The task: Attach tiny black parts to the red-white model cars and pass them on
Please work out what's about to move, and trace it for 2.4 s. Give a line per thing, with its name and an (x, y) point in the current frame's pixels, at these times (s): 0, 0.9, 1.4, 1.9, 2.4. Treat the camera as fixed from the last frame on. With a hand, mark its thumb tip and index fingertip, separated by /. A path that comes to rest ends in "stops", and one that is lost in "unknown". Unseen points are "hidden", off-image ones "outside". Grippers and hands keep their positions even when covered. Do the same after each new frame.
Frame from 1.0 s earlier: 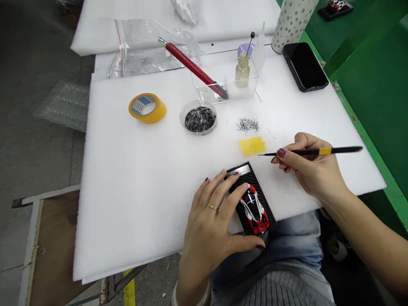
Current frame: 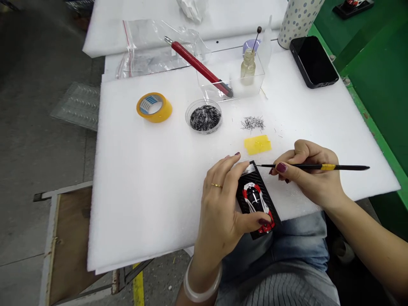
black tweezers with yellow band: (314, 167) (311, 154) (335, 168) (312, 189) (309, 190)
left hand: (273, 222)/(249, 164) (262, 238)/(255, 178) (269, 249)/(243, 172) (266, 241)/(243, 166) (246, 198)/(245, 168)
right hand: (272, 166)/(298, 171) (269, 145)/(292, 154) (291, 157)/(314, 168) (287, 185)/(307, 193) (285, 190)/(305, 197)

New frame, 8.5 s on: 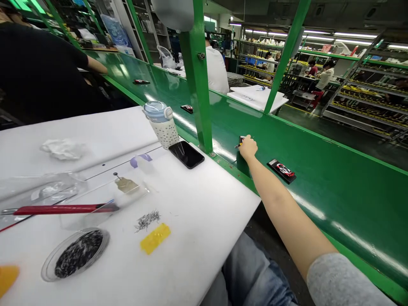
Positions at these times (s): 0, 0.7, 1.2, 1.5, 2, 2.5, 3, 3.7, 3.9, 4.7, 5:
red-white model car on black base: (244, 141) (154, 297) (186, 272) (184, 275) (172, 293) (169, 293) (170, 297) outside outside outside outside
black tweezers with yellow band: hidden (187, 301) (141, 175) (141, 176) (182, 232) (188, 245) (163, 199) (120, 162) (124, 169) (159, 181) (162, 178)
glue needle with dark round head: hidden hidden hidden hidden (143, 271) (164, 270) (126, 214) (85, 178) (102, 178) stops
right hand: (239, 143)/(244, 140) (179, 300)/outside (112, 172)/(122, 172) (111, 174)/(124, 175) (146, 220)/(176, 223) (161, 238)/(182, 248) (125, 184)/(157, 195) (62, 153)/(110, 159) (77, 176)/(112, 171) (141, 198)/(154, 194) (153, 194)/(156, 193)

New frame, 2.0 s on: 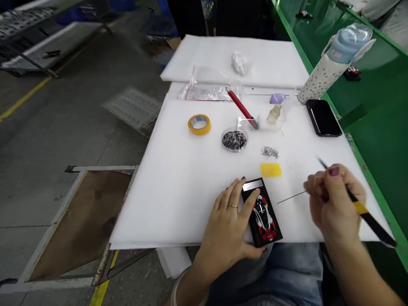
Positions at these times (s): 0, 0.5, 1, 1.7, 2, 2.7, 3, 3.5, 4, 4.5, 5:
red-white model car on black base: (262, 214) (262, 213) (262, 216) (263, 223) stops
black tweezers with yellow band: (356, 202) (325, 210) (389, 159) (321, 89) (296, 100) (302, 129) (301, 129) (316, 148) (306, 183) (311, 182) (317, 174)
glue needle with dark round head: (295, 196) (288, 204) (318, 143) (292, 90) (281, 99) stops
left hand: (261, 247)/(257, 189) (264, 244)/(256, 190) (260, 245)/(256, 192) (260, 260)/(254, 196) (256, 259)/(256, 197) (271, 269)/(252, 195) (271, 267)/(253, 195) (273, 269)/(253, 196) (270, 267)/(260, 200) (269, 264)/(258, 200) (270, 264)/(257, 199)
right hand: (328, 161)/(329, 183) (299, 180)/(303, 201) (360, 113)/(353, 146) (297, 55)/(317, 80) (269, 86)/(289, 96) (278, 134)/(287, 138) (280, 137)/(286, 138) (292, 146)/(297, 152) (276, 186)/(283, 187) (282, 183)/(287, 185) (284, 168)/(293, 173)

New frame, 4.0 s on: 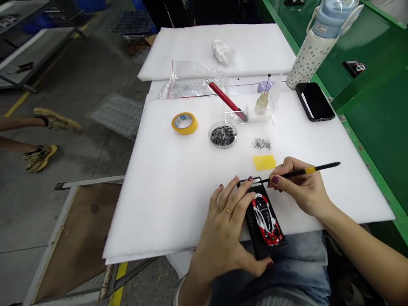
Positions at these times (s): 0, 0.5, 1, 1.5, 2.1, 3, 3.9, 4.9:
red-white model car on black base: (264, 219) (262, 219) (262, 220) (262, 221) (268, 213) (273, 219) (271, 220) (270, 220)
black tweezers with yellow band: (300, 173) (306, 172) (311, 162) (309, 163) (312, 192) (306, 197) (306, 198) (309, 194)
left hand: (272, 262)/(256, 196) (271, 259)/(254, 195) (271, 259)/(252, 194) (271, 259)/(251, 194) (272, 249)/(250, 183) (250, 205)/(249, 184) (251, 204)/(249, 185) (251, 211)/(249, 185)
right hand: (269, 180)/(277, 179) (275, 176)/(282, 177) (277, 159)/(287, 163) (276, 160)/(285, 163) (288, 188)/(293, 192) (284, 195)/(291, 200) (283, 196)/(289, 200) (294, 192)/(298, 192)

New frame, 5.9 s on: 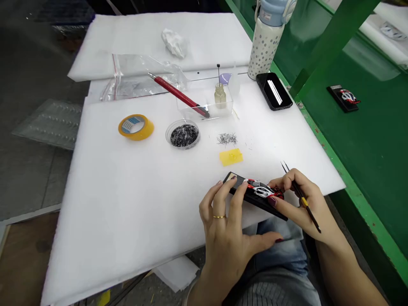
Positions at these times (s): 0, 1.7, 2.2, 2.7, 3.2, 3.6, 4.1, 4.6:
red-white model car on black base: (258, 193) (390, 181) stops
red-white model car on black base: (344, 98) (225, 204) (228, 204) (230, 203) (229, 202) (229, 202) (229, 204) (222, 200)
black tweezers with yellow band: (302, 197) (265, 235) (242, 92) (297, 170) (279, 193) (279, 194) (255, 79) (289, 170)
glue needle with dark round head: (219, 74) (219, 74) (220, 76) (240, 174) (248, 188) (249, 189) (227, 68) (216, 78)
right hand: (269, 199)/(287, 196) (243, 235)/(251, 233) (225, 82)/(228, 87) (259, 130)/(277, 155) (252, 170)/(268, 189) (255, 172)/(270, 189) (235, 36)/(251, 60) (269, 139)/(270, 153)

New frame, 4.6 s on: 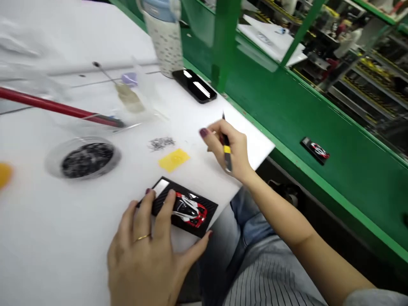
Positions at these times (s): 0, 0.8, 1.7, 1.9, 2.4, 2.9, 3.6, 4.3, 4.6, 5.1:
red-white model car on black base: (184, 207) (176, 219) (189, 224) (186, 217) (190, 191) (189, 193) (202, 200) (195, 198) stops
black tweezers with yellow band: (226, 144) (250, 159) (197, 100) (178, 101) (167, 107) (167, 110) (199, 134) (209, 137) (207, 138) (215, 142)
left hand: (196, 222)/(171, 188) (196, 238)/(164, 203) (207, 240)/(171, 205) (196, 249)/(173, 201) (193, 215)/(184, 185) (200, 220)/(185, 186) (219, 218)/(190, 186) (185, 208)/(177, 184) (189, 207)/(178, 185) (179, 203)/(175, 184)
right hand: (196, 123)/(206, 137) (230, 139)/(236, 138) (170, 108)/(179, 111) (156, 118)/(178, 118) (141, 131)/(166, 127) (143, 135)/(165, 129) (178, 154)/(195, 152) (183, 148)/(197, 148) (181, 150)/(195, 149) (201, 152)/(214, 150)

